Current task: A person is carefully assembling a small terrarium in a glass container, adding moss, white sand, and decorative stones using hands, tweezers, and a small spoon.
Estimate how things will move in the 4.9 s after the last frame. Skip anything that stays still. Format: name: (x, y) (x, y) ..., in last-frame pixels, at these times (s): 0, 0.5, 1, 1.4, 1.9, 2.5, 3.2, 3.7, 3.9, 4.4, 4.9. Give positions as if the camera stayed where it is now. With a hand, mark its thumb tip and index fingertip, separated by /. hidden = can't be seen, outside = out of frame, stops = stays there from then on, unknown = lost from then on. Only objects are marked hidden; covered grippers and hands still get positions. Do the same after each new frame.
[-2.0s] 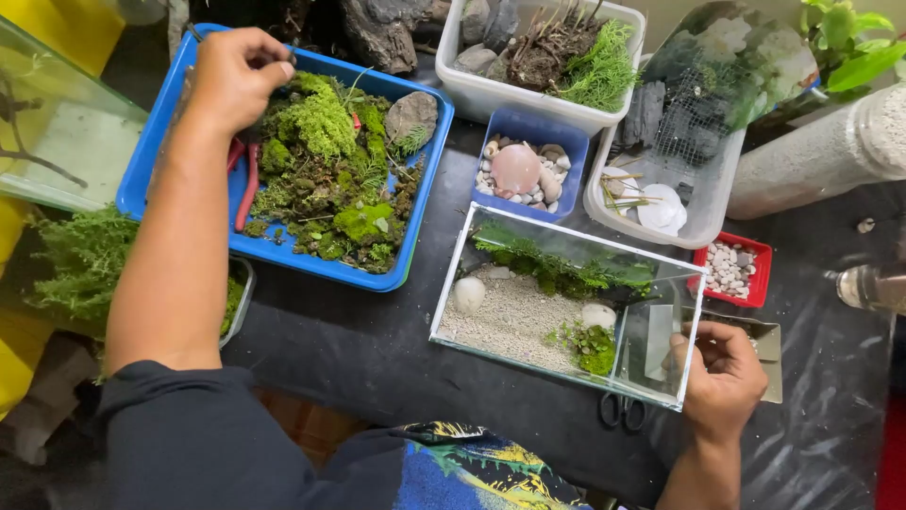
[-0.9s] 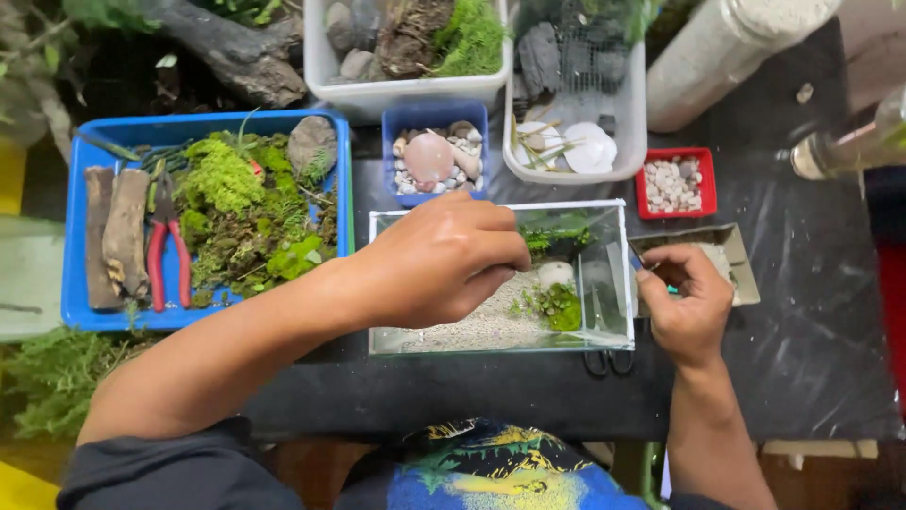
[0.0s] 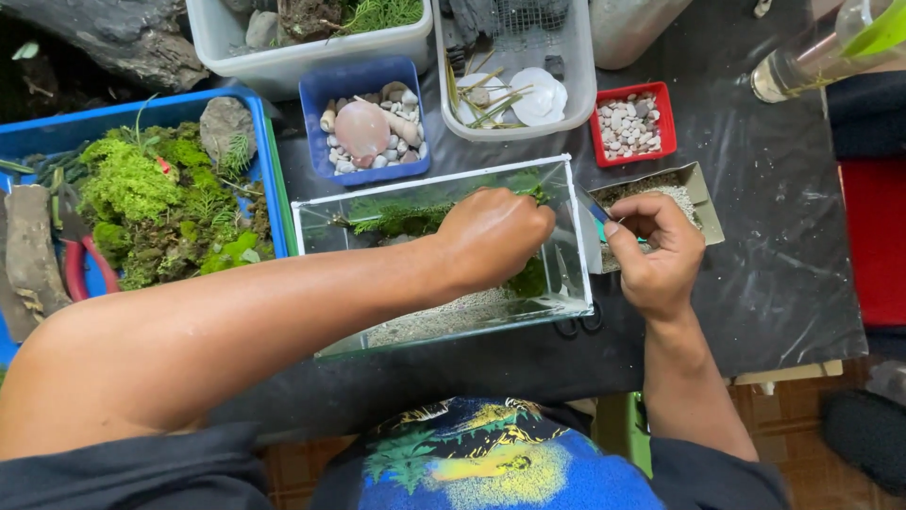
curved metal tweezers: (599, 213) (598, 211) (598, 211) (601, 203) hidden hidden hidden (524, 234) (532, 236) (538, 236) (542, 224)
left hand: (517, 226)/(523, 231) (516, 224)/(521, 225) (521, 223)/(525, 226) (464, 264)/(445, 277) (405, 297)/(401, 307) (407, 298)/(406, 298) (416, 302)/(410, 299) (416, 294)/(433, 258) (435, 274)/(454, 218) (451, 261)/(460, 259) (475, 280)/(476, 289)
right hand: (614, 218)/(618, 210) (613, 217)/(618, 210) (613, 218)/(619, 212) (620, 214)/(625, 210) (626, 236)/(613, 216) (529, 224)/(545, 252) (528, 227)/(538, 251) (555, 224)/(551, 230) (554, 248)/(556, 233) (565, 250)/(559, 232) (562, 235)/(552, 213)

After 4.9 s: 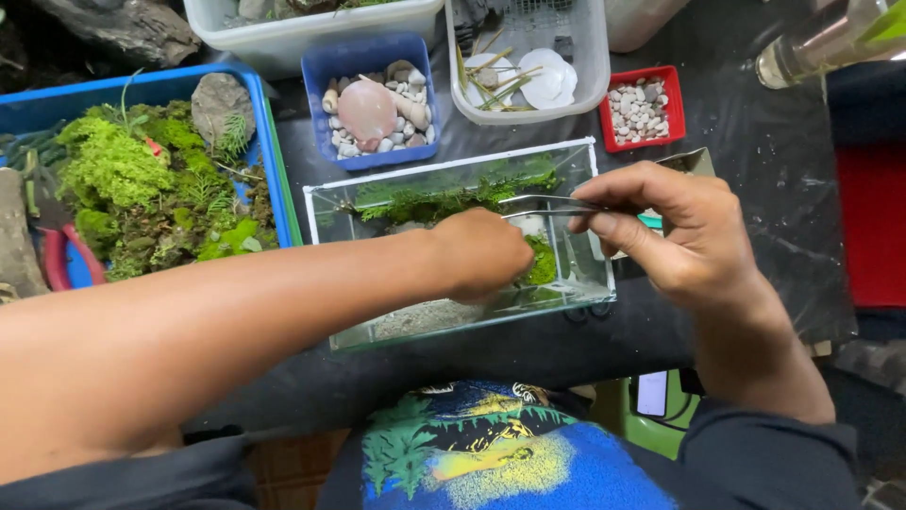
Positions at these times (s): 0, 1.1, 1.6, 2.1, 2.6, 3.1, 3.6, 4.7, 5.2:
curved metal tweezers: (569, 207) (602, 195) (594, 222) (580, 222) (578, 204) hidden hidden (628, 156) (684, 162)
left hand: (487, 266)/(487, 276) (513, 253)/(500, 267) (522, 227)/(533, 231) (514, 228)/(539, 205) (496, 213)/(512, 175) (469, 263)/(504, 233) (496, 270)/(492, 274) (484, 250)/(536, 218) (448, 275)/(440, 286)
right hand: (590, 218)/(580, 196) (619, 205)/(621, 187) (619, 226)/(613, 210) (620, 209)/(613, 196) (630, 198)/(609, 192) (544, 195)/(572, 209) (541, 193)/(563, 210) (630, 148)/(638, 137) (699, 180)/(707, 166)

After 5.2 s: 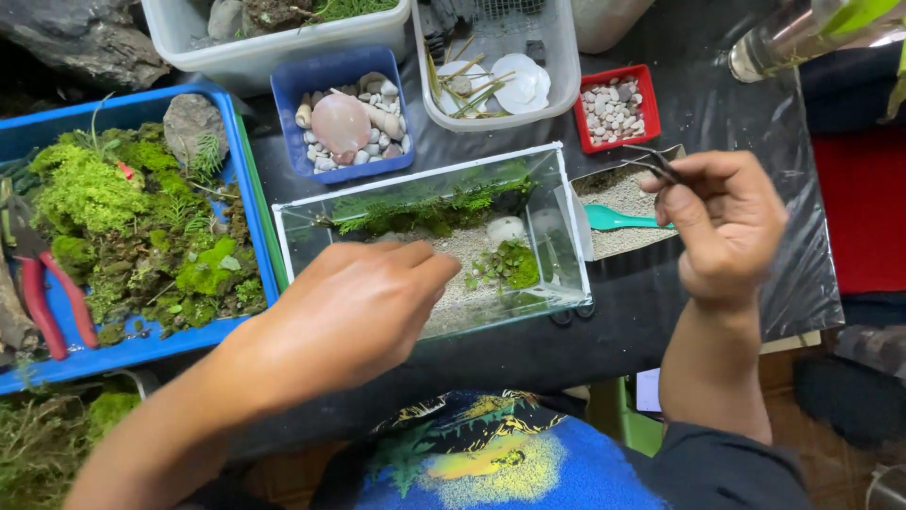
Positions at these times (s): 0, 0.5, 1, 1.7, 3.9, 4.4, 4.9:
curved metal tweezers: (655, 164) (639, 187) (633, 207) (529, 303) (470, 247) stops
left hand: (424, 288)/(416, 300) (411, 315)/(416, 306) (422, 319)/(425, 300) (514, 331)/(509, 301) (439, 263)/(431, 266) (434, 261)/(428, 265) (451, 267)/(421, 275)
right hand: (671, 181)/(678, 167) (651, 203)/(665, 190) (622, 225)/(639, 210) (522, 316)/(537, 303) unknown

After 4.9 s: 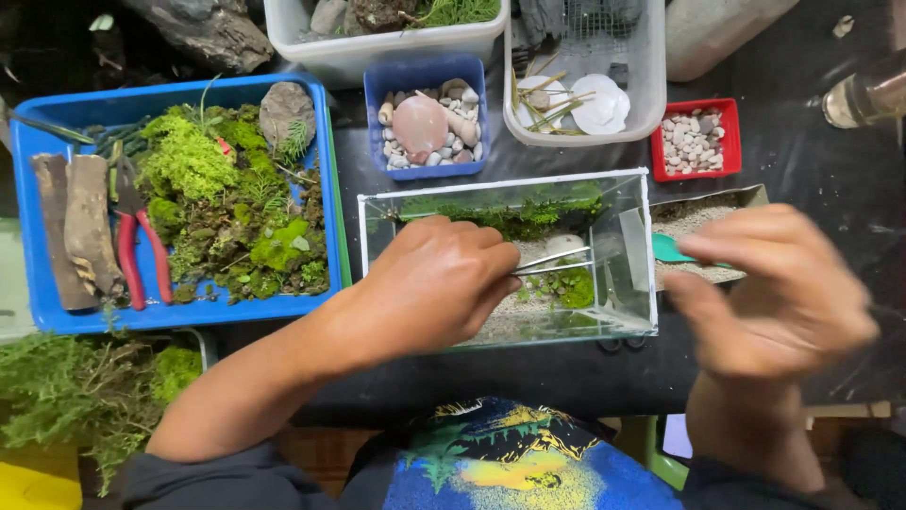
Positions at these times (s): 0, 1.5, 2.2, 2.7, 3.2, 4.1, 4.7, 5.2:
curved metal tweezers: (538, 265) (849, 254) (760, 225) (752, 238) (745, 238) (715, 263) (492, 256) (497, 251)
left hand: (513, 278)/(482, 281) (500, 273)/(546, 264) (510, 262)/(572, 240) (512, 263)/(571, 238) (509, 265)/(562, 240) (667, 292)/(626, 286) (461, 284)/(477, 260) (465, 278)/(475, 259)
right hand: (668, 266)/(701, 244) (889, 248)/(856, 232) (753, 233)/(753, 216) (751, 247)/(757, 230) (739, 243)/(743, 227) (718, 268)/(729, 234) (704, 260)/(711, 257) (709, 235)/(703, 238)

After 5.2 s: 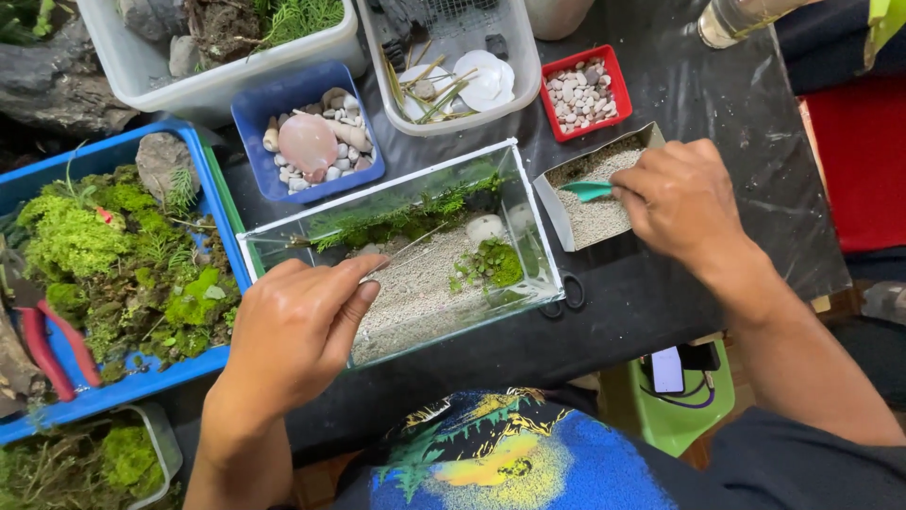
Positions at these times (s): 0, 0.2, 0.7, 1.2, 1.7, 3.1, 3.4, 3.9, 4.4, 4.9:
teal plastic spoon: (595, 190) (603, 201) (629, 184) (639, 176) (603, 183) (461, 240) (433, 237) (423, 232) (432, 256) (428, 270)
left hand: (371, 287)/(381, 265) (372, 287)/(380, 266) (373, 286)/(382, 265) (373, 286)/(380, 265) (345, 297)/(350, 307) (375, 298)/(370, 311) (418, 327)/(434, 249) (423, 308)/(438, 234) (414, 332)/(443, 258) (397, 325)/(440, 288)
right hand: (621, 180)/(617, 184) (620, 192)/(616, 198) (659, 177)/(650, 178) (669, 170)/(659, 167) (656, 173)/(637, 160) (495, 264)/(489, 235) (470, 269)/(471, 235) (456, 268)/(458, 224) (457, 231)/(456, 192) (404, 205)/(415, 212)

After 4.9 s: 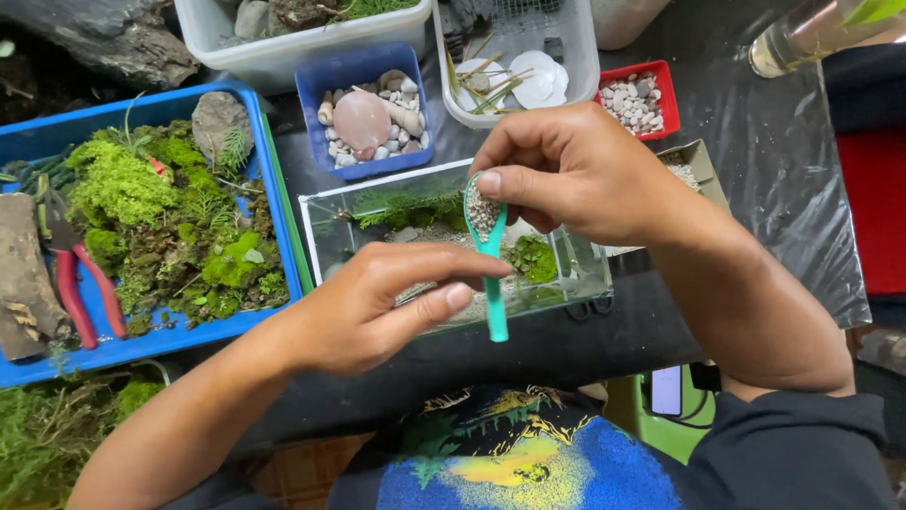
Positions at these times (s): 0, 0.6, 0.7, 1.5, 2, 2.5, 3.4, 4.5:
teal plastic spoon: (490, 252) (470, 210) (468, 209) (481, 224) (507, 226) (516, 221) (520, 218) (525, 219)
left hand: (468, 297)/(507, 268) (454, 246)/(450, 212) (449, 242)/(444, 219) (440, 254)/(431, 261) (446, 247)/(447, 259) (460, 239)/(459, 245) (445, 242)/(460, 258) (459, 243)/(470, 259)
right hand: (478, 184)/(483, 193) (502, 159)/(512, 167) (501, 159)/(512, 168) (583, 157)/(577, 137) (627, 184)/(619, 179) (628, 188)/(620, 186) stops

